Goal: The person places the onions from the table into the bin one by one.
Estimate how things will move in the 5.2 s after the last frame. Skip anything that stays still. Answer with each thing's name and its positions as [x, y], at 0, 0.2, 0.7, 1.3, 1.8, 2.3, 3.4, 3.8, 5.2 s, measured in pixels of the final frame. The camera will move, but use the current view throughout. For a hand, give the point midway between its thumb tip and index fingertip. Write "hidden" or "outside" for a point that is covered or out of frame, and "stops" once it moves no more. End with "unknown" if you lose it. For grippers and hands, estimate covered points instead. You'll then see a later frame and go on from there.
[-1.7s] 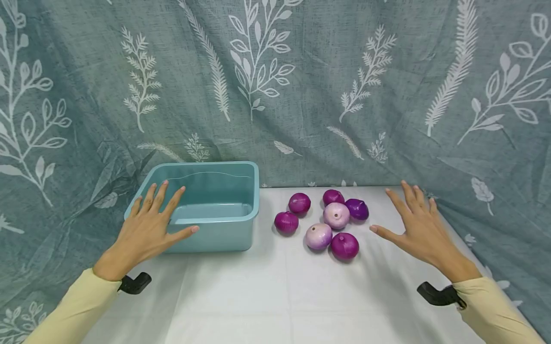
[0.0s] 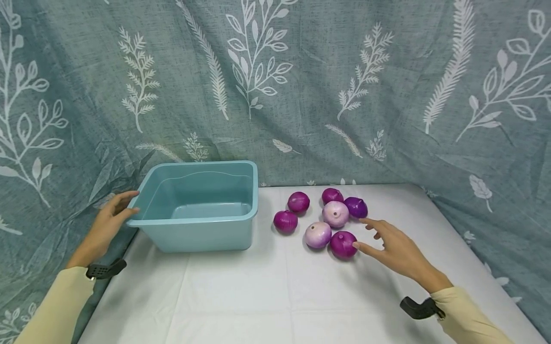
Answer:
large magenta onion: [343, 245] [343, 245] [343, 245] [343, 245] [343, 244] [348, 242] [334, 219] [321, 213] [258, 192]
right hand: [361, 230] [361, 232] [354, 237] [348, 237] [348, 238] [353, 237] [340, 218] [328, 211] [266, 191]

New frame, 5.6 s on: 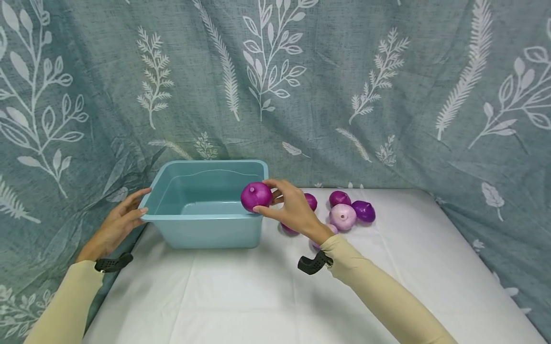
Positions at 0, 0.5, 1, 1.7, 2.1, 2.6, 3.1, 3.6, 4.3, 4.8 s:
large magenta onion: [257, 197] [198, 205] stops
pale lilac onion: [322, 238] [322, 238] [322, 238] [322, 238] [322, 238] [324, 239] [325, 235] [320, 222] [297, 204] [281, 193]
right hand: [264, 196] [268, 197] [299, 206] [327, 226] [329, 231] [329, 233] [330, 231] [325, 220] [304, 203] [288, 193]

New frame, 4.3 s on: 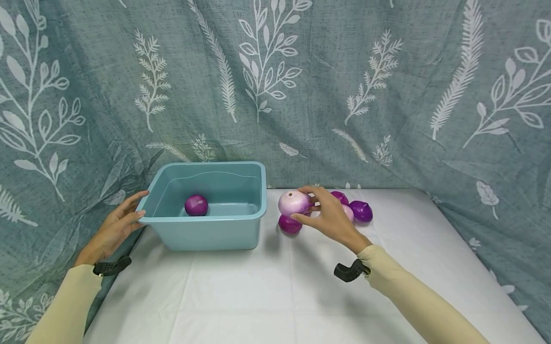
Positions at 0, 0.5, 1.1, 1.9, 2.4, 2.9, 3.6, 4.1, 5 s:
pale lilac onion: [294, 204] [278, 193] [255, 191] hidden hidden hidden hidden hidden hidden
right hand: [301, 203] [285, 194] [264, 192] [288, 200] [322, 208] [342, 214] stops

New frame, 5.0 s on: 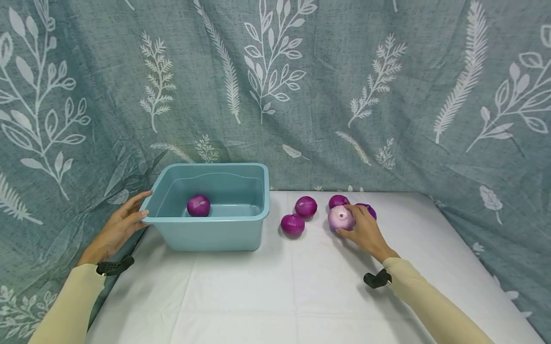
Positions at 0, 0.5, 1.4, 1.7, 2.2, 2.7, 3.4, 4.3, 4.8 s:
pale lilac onion: [341, 219] [336, 212] [315, 201] [305, 196] [285, 190] [264, 189] [245, 208] hidden hidden
right hand: [345, 217] [340, 211] [321, 199] [311, 195] [292, 189] [271, 190] [259, 199] [330, 199] [357, 206]

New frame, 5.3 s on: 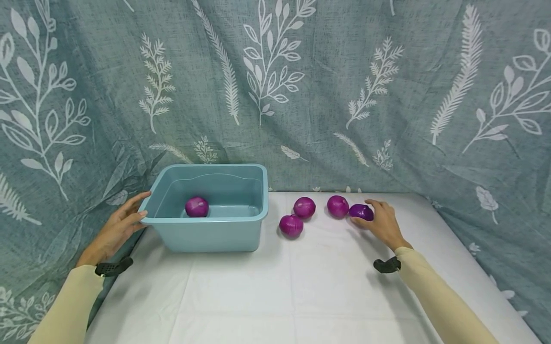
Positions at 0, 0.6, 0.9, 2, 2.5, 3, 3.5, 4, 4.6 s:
dark violet onion: [361, 213] [363, 214] [363, 213] [350, 205] [335, 201] [317, 196] [293, 192] [268, 193] [239, 212]
right hand: [363, 208] [366, 211] [367, 212] [355, 203] [340, 200] [323, 196] [301, 192] [278, 194] [271, 198]

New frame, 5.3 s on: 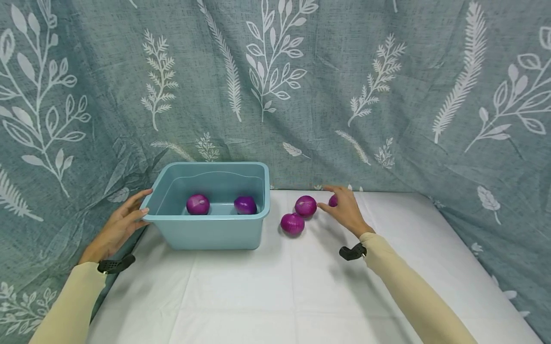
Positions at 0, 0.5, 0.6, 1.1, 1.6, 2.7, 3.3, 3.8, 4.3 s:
small magenta onion: [335, 203] [335, 203] [335, 203] [339, 205] [340, 205] [336, 200] [324, 195] [305, 193] [282, 188]
right hand: [325, 196] [341, 198] [343, 199] [345, 201] [345, 203] [340, 199] [327, 195] [311, 192] [289, 189]

